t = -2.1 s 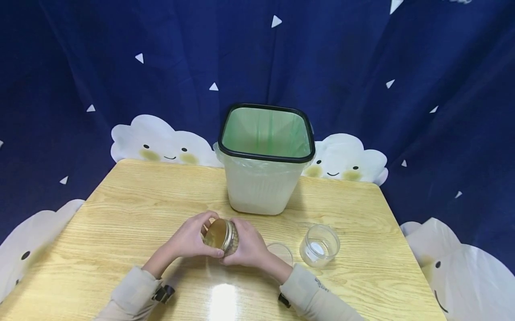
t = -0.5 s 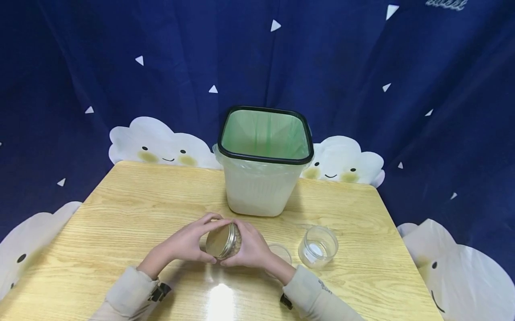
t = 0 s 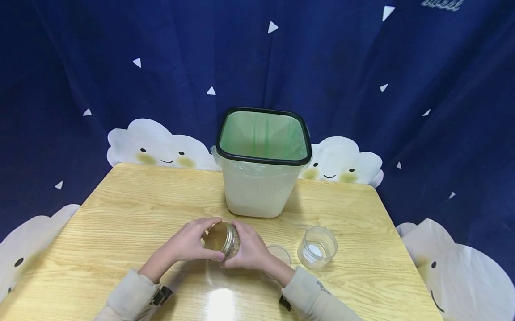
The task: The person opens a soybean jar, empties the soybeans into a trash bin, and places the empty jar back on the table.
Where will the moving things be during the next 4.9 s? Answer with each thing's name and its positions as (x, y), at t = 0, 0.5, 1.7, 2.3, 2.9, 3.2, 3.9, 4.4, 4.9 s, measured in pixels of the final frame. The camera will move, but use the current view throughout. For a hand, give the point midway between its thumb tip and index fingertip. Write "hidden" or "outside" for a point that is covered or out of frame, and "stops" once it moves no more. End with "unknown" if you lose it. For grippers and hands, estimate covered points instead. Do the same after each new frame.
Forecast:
clear plastic soybean jar: (232, 243) (233, 244) (233, 246) (233, 245) (233, 245) (233, 243) (240, 239) (248, 236) (251, 236)
round metal jar lid: (217, 240) (220, 243) (220, 245) (220, 244) (216, 242) (213, 238) (193, 237) (189, 246) (193, 251)
left hand: (225, 237) (225, 243) (225, 244) (227, 243) (226, 242) (222, 236) (200, 236) (195, 245) (197, 250)
right hand: (226, 244) (228, 245) (228, 245) (229, 245) (230, 246) (231, 244) (242, 241) (250, 237) (254, 237)

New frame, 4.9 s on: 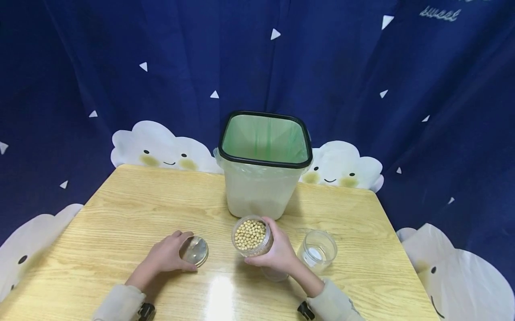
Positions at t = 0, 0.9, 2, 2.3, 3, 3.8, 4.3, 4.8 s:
clear plastic soybean jar: (252, 237) (257, 236) (259, 237) (263, 233) (287, 214) (314, 170) (319, 135) (309, 121)
left hand: (198, 251) (201, 204) (214, 150) (221, 144) (228, 143) stops
right hand: (255, 238) (258, 237) (260, 238) (264, 233) (286, 212) (312, 168) (318, 131) (311, 124)

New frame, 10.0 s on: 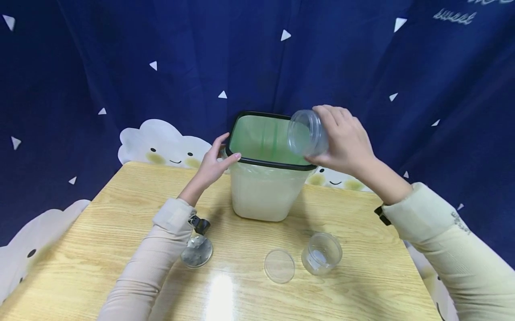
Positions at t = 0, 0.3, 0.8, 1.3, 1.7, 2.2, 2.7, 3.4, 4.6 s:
clear plastic soybean jar: (308, 134) (309, 144) (302, 172) (290, 198) (281, 209) (269, 219) (258, 225) (244, 234) (243, 248)
right hand: (313, 134) (312, 146) (305, 173) (292, 198) (283, 211) (271, 221) (259, 226) (246, 235) (246, 245)

